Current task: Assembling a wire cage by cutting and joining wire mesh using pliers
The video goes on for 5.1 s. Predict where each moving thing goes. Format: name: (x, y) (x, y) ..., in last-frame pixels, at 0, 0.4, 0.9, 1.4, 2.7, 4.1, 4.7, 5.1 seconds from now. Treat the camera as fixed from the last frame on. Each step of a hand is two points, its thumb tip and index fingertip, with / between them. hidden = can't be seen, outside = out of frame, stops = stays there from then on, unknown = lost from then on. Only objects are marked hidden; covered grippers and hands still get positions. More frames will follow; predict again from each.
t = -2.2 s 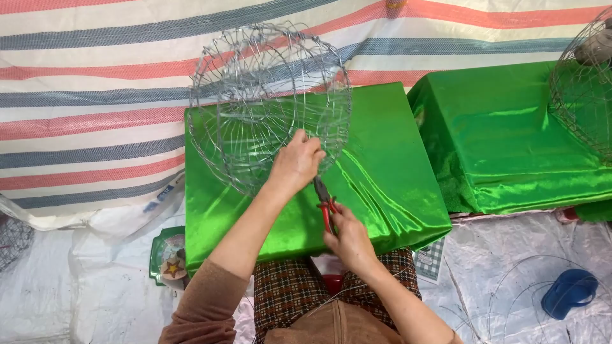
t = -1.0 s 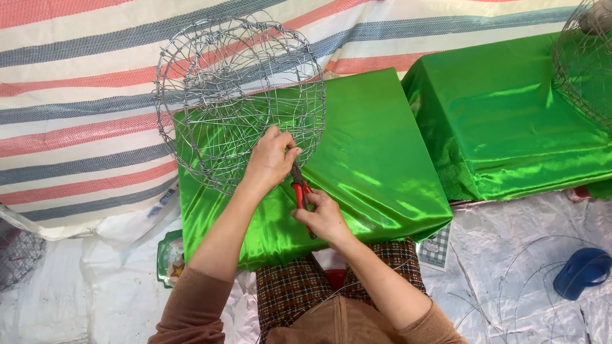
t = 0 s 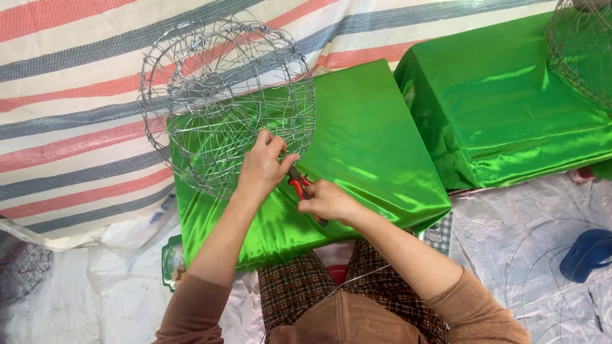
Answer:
red-handled pliers: (300, 185) (296, 189) (291, 187) (297, 186) (314, 230) (288, 192) (291, 192) (302, 194)
left hand: (296, 157)/(282, 153) (288, 150)/(282, 152) (288, 150)/(280, 153) (286, 149)/(278, 154) (275, 141)/(272, 145) (276, 148)/(272, 150) (289, 155)/(278, 129) (286, 152)/(288, 129)
right hand: (297, 209)/(309, 212) (299, 221)/(300, 214) (293, 217)/(294, 210) (303, 216)/(300, 211) (317, 255)/(316, 248) (286, 220)/(285, 214) (290, 218)/(292, 213) (302, 225)/(304, 220)

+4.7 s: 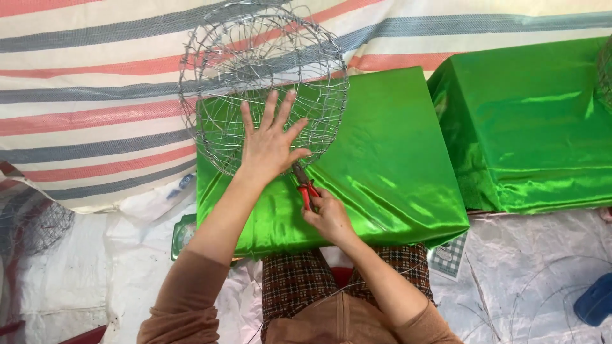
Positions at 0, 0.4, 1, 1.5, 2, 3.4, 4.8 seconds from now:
round silver wire cage: (264, 91) (270, 96) (280, 101) (280, 105) (279, 112) (286, 108) (301, 111)
red-handled pliers: (307, 189) (318, 193) (331, 205) (332, 220) (341, 224) (344, 245) (351, 213)
left hand: (311, 152)/(304, 125) (308, 149)/(314, 126) (315, 150)/(325, 133) (326, 151)/(336, 128) (314, 160)/(327, 121) (313, 170)/(308, 138) (285, 188)/(284, 188)
right hand: (303, 215)/(306, 210) (314, 224)/(316, 219) (330, 236)/(331, 231) (327, 247)/(322, 250) (336, 252)/(331, 253) (337, 273)/(326, 263) (353, 243)/(350, 217)

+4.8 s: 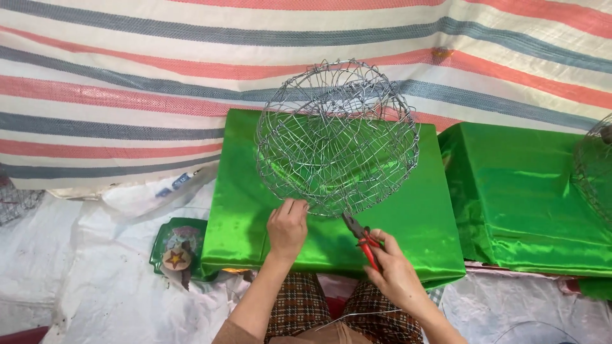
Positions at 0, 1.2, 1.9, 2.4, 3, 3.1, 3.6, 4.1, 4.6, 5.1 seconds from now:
round silver wire cage: (338, 139) (341, 138) (337, 138) (355, 152) (342, 129) (341, 124) (343, 123) (342, 116) (335, 121) (327, 128)
red-handled pliers: (366, 241) (318, 197) (313, 204) (342, 170) (417, 213) (405, 217) (403, 215) (432, 235) stops
left hand: (308, 206)/(306, 205) (319, 211)/(317, 216) (317, 211)/(324, 217) (310, 220)/(317, 224) (314, 203)/(306, 201) (311, 200)/(303, 196) (314, 190)/(309, 193) (332, 182)/(311, 163) (336, 197)/(317, 182) (298, 98)/(264, 66)
right hand: (364, 270)/(364, 244) (367, 195)/(365, 194) (354, 198)/(359, 193) (386, 172)/(387, 175) (407, 229)/(419, 229) (398, 235)/(408, 230) (393, 234)/(405, 218) (386, 155)/(404, 153) (390, 158)/(404, 144) (383, 160)/(395, 144)

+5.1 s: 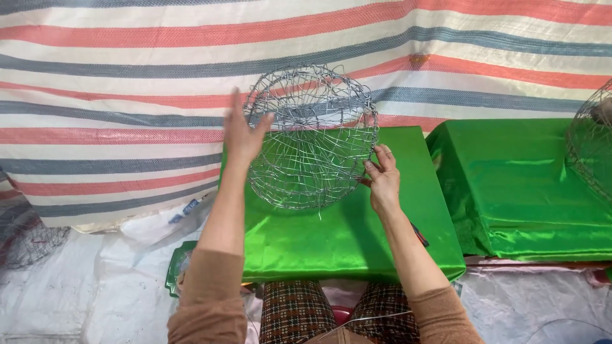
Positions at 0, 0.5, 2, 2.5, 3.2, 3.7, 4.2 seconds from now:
round silver wire cage: (310, 138) (332, 153) (305, 152) stops
left hand: (273, 114)/(241, 89) (288, 169)/(263, 152) (304, 158)/(317, 102) (307, 159)/(317, 107) (316, 161)/(311, 106) (317, 163)/(311, 105) (312, 158)/(312, 99)
right hand: (366, 161)/(375, 145) (399, 152)/(404, 130) (341, 172)/(348, 144) (342, 168)/(348, 147) (354, 177)/(362, 166) (345, 173)/(355, 164) (366, 172)/(374, 160)

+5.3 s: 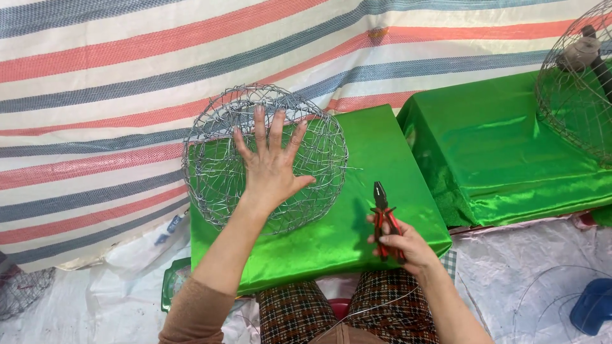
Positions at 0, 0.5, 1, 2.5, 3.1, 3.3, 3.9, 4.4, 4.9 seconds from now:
round silver wire cage: (265, 159) (262, 159) (261, 152) (260, 151) (255, 153) (250, 157) (230, 156) (228, 156) (223, 156)
red-handled pliers: (384, 217) (336, 207) (335, 178) (327, 185) (364, 200) (334, 212) (341, 204) (333, 196) (344, 209)
left hand: (311, 180)/(305, 121) (308, 181)/(303, 120) (300, 180)/(313, 133) (293, 181)/(309, 141) (295, 180)/(305, 145) (285, 181)/(286, 149) (257, 186)/(259, 156) (273, 185)/(260, 159) (275, 181)/(267, 142)
right hand: (380, 239)/(386, 234) (343, 238)/(333, 215) (358, 189)/(359, 181) (345, 199)/(345, 199) (371, 222)/(371, 210) (331, 247)/(329, 228) (348, 237)/(349, 215) (347, 225)/(348, 206) (363, 232)/(362, 220)

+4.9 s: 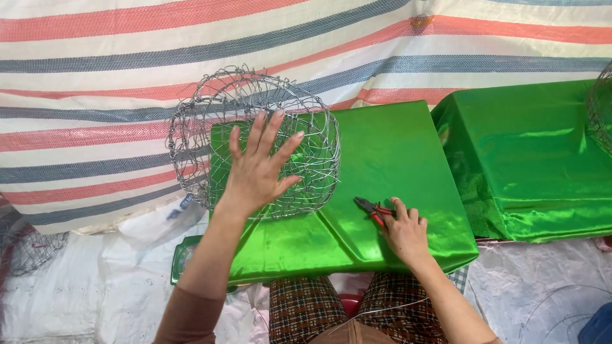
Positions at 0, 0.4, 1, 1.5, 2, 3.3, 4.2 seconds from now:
red-handled pliers: (375, 211) (380, 209) (396, 199) (396, 199) (381, 214) (348, 231) (376, 205)
left hand: (305, 175)/(303, 134) (291, 175)/(312, 121) (306, 175)/(316, 123) (307, 175)/(316, 120) (303, 165)/(307, 113) (300, 196)/(317, 140) (309, 152)/(314, 110)
right hand: (384, 233)/(384, 221) (329, 186)/(344, 170) (336, 175)/(345, 175) (374, 198)/(379, 188) (379, 234)/(387, 225) (339, 271)/(324, 236) (383, 227)/(386, 218)

